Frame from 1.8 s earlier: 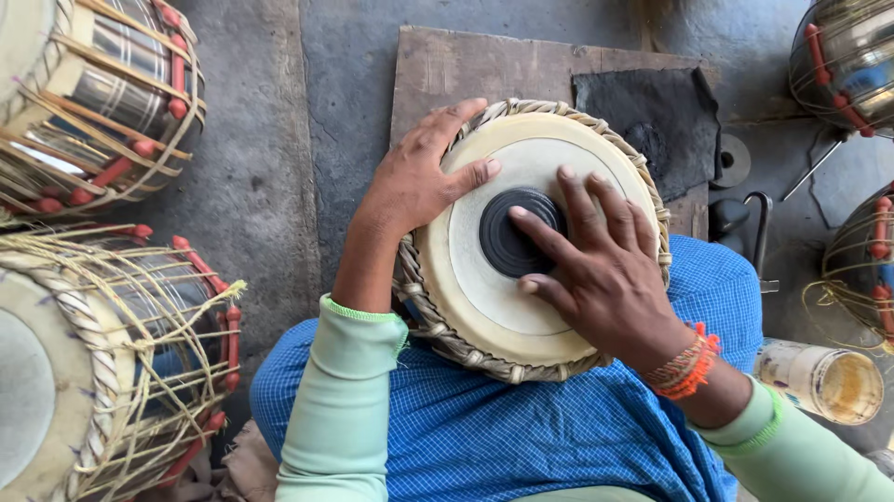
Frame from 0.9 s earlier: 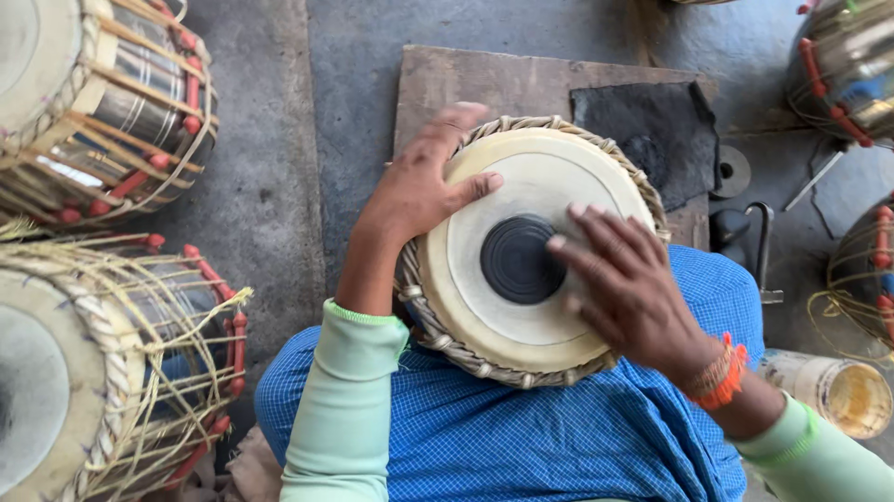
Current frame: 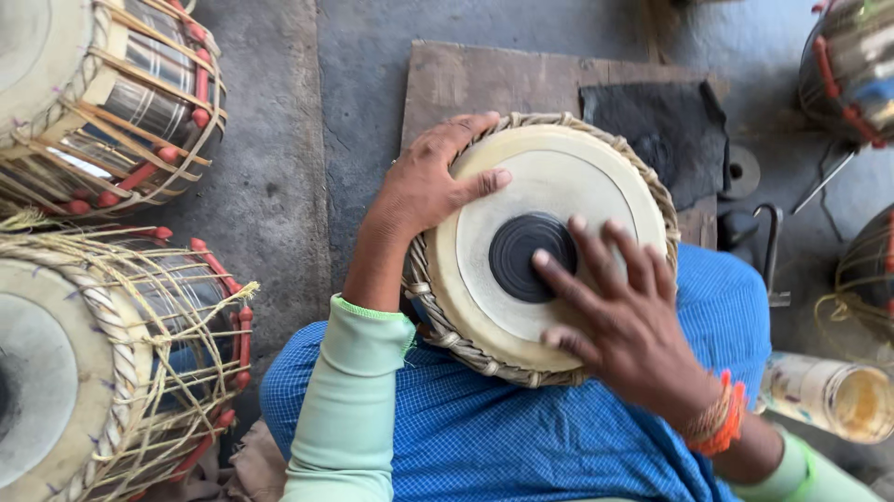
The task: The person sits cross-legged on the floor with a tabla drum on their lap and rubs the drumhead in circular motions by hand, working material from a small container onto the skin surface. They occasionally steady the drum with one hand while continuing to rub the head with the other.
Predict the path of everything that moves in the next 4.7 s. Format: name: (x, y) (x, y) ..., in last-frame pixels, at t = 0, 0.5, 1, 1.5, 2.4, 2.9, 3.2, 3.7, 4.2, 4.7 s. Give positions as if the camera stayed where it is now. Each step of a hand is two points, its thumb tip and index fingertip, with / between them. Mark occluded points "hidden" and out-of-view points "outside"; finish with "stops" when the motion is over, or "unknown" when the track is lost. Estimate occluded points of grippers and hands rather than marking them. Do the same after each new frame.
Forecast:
tabla drum with braided rim and blue shell: (542, 248) (531, 245) (538, 243) (549, 241) (535, 234) (540, 233) (539, 235) (541, 234) (539, 230) (538, 227)
left hand: (511, 179)/(492, 115) (492, 185)/(468, 124) (512, 190)/(480, 98) (515, 186)/(489, 112) (514, 187)/(486, 95) (510, 189)/(482, 105) (508, 191)/(483, 106) (507, 189)/(482, 104) (486, 176)/(451, 117) (505, 169)/(481, 94)
right hand: (537, 329)/(531, 254) (548, 323)/(550, 259) (560, 339)/(554, 271) (550, 350)/(546, 274) (571, 319)/(563, 253) (562, 324)/(559, 247) (562, 314)/(566, 241) (555, 321)/(563, 244) (576, 295)/(591, 231) (557, 288)/(548, 214)

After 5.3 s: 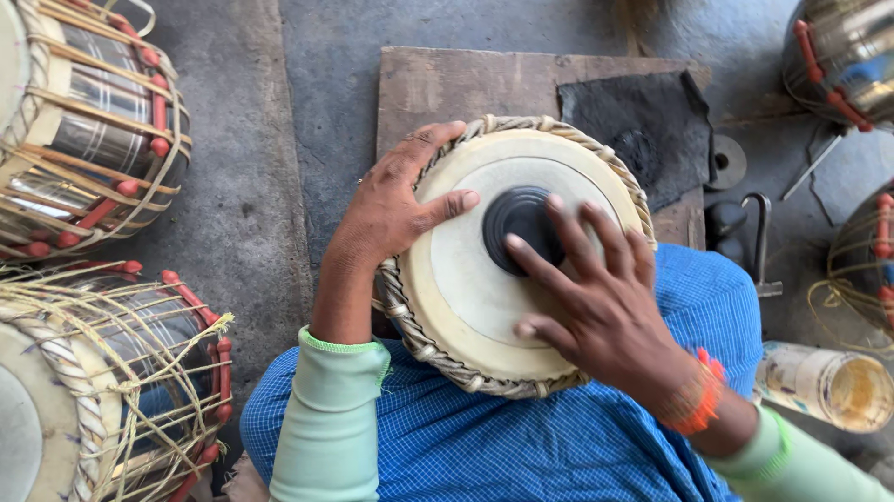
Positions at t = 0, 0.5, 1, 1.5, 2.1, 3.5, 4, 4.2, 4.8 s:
left hand: (479, 201)/(457, 126) (474, 201)/(452, 124) (472, 196)/(449, 124) (474, 198)/(453, 124) (473, 199)/(453, 128) (471, 193)/(449, 128) (471, 191)/(447, 128) (470, 193)/(443, 129) (467, 168)/(422, 94)
right hand: (517, 315)/(515, 232) (512, 297)/(518, 221) (531, 303)/(526, 228) (530, 292)/(523, 221) (520, 300)/(516, 225) (535, 293)/(531, 225) (525, 288)/(518, 222) (523, 289)/(522, 219) (516, 324)/(505, 253)

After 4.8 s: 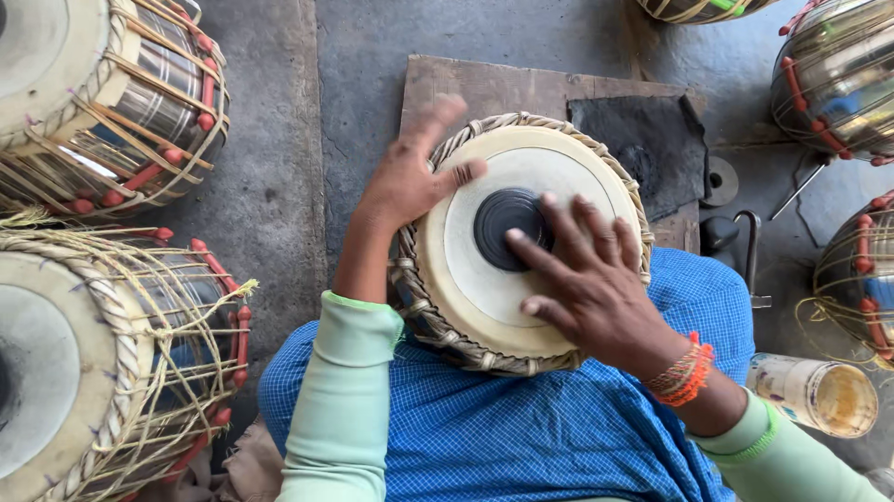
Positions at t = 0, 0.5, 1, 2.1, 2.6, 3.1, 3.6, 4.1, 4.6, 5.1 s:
tabla drum with braided rim and blue shell: (521, 243) (520, 239) (521, 230) (531, 236) (553, 228) (531, 243) (512, 241) (506, 272) (511, 252) (517, 240)
left hand: (490, 157)/(452, 90) (475, 168)/(449, 130) (439, 169)/(397, 128) (458, 183)/(431, 140) (478, 153)/(467, 125) (395, 188)/(401, 166) (372, 182)/(385, 178) (365, 162)/(375, 166) (358, 166)/(370, 166) (384, 173)/(394, 170)
right hand: (526, 303)/(519, 237) (503, 292)/(503, 223) (497, 326)/(520, 232) (534, 255)/(535, 199) (603, 301)/(636, 226) (486, 265)/(459, 212) (640, 193)/(656, 148) (696, 129)/(742, 88) (785, 266)/(801, 263) (773, 368)/(781, 353)

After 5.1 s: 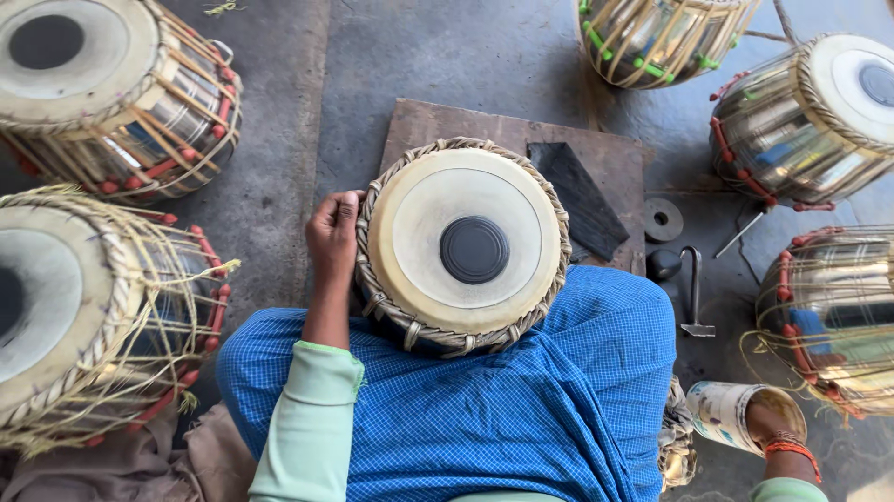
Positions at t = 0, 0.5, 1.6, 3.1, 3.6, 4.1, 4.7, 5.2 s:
crumpled stained rag: (676, 435) (676, 435) (676, 435) (676, 435) (676, 435) (676, 435) (676, 435) (700, 412)
left hand: (352, 179)/(363, 179) (358, 181)/(368, 183) (359, 184)/(366, 183) (508, 250)/(493, 189) (518, 280)/(510, 207) (502, 251)/(473, 184) (501, 256)/(480, 190) (518, 277)/(488, 207)
right hand: (708, 392)/(718, 380) (717, 391)/(741, 388) (719, 379)/(730, 373) (719, 396)/(731, 383) (757, 396)/(771, 400) (783, 361)/(768, 338) (694, 364)/(698, 365) (740, 422)/(734, 413)

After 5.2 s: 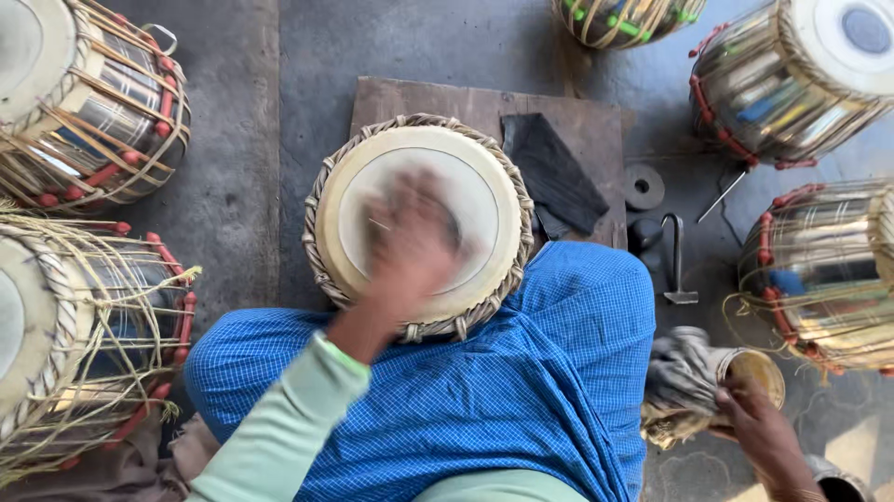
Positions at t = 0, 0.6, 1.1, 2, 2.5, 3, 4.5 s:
crumpled stained rag: (680, 383) (655, 385) (651, 389) (652, 399) (649, 402) (652, 409) (649, 402)
small dark polishing stone: (651, 261) (651, 261) (651, 261) (651, 261) (651, 261) (651, 261) (619, 244)
left hand: (492, 262)/(457, 191) (475, 233)/(435, 167) (369, 171)/(345, 135) (353, 231)/(317, 214) (388, 238)/(339, 197) (479, 283)/(452, 201) (487, 287)/(472, 224)
right hand: (722, 386)/(717, 378) (613, 411)/(611, 388) (622, 394)/(625, 373) (635, 374)/(628, 365) (619, 391)/(616, 371) (620, 370)/(626, 335) (608, 204)/(616, 200)

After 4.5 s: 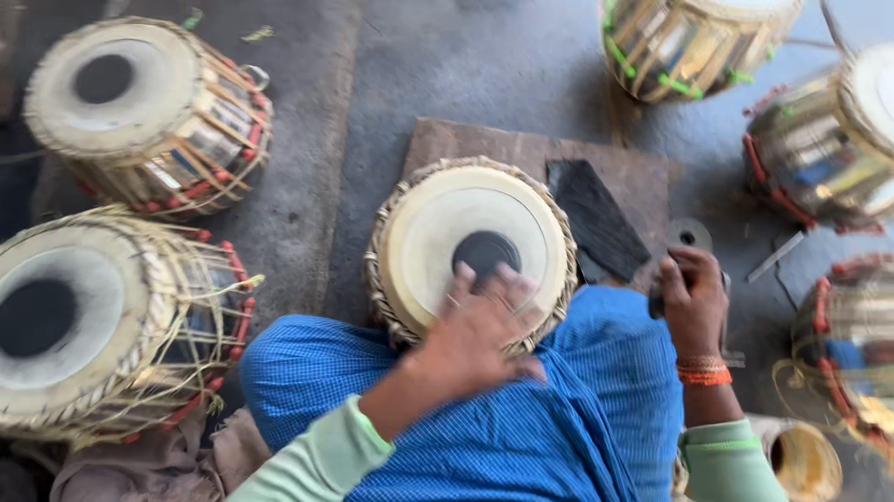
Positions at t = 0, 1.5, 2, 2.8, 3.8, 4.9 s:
tabla drum with braided rim and blue shell: (472, 259) (487, 281) stops
small dark polishing stone: (662, 298) (515, 274) (508, 277) (509, 261) (504, 257) (452, 342)
left hand: (523, 327)/(513, 265) (455, 221)/(442, 186) (455, 224)/(440, 185) (450, 217)/(437, 189) stops
right hand: (652, 257)/(660, 254) (494, 275)/(493, 261) (501, 274)/(500, 257) (483, 257)/(480, 239) (473, 250)/(468, 228) (455, 278)/(448, 254)

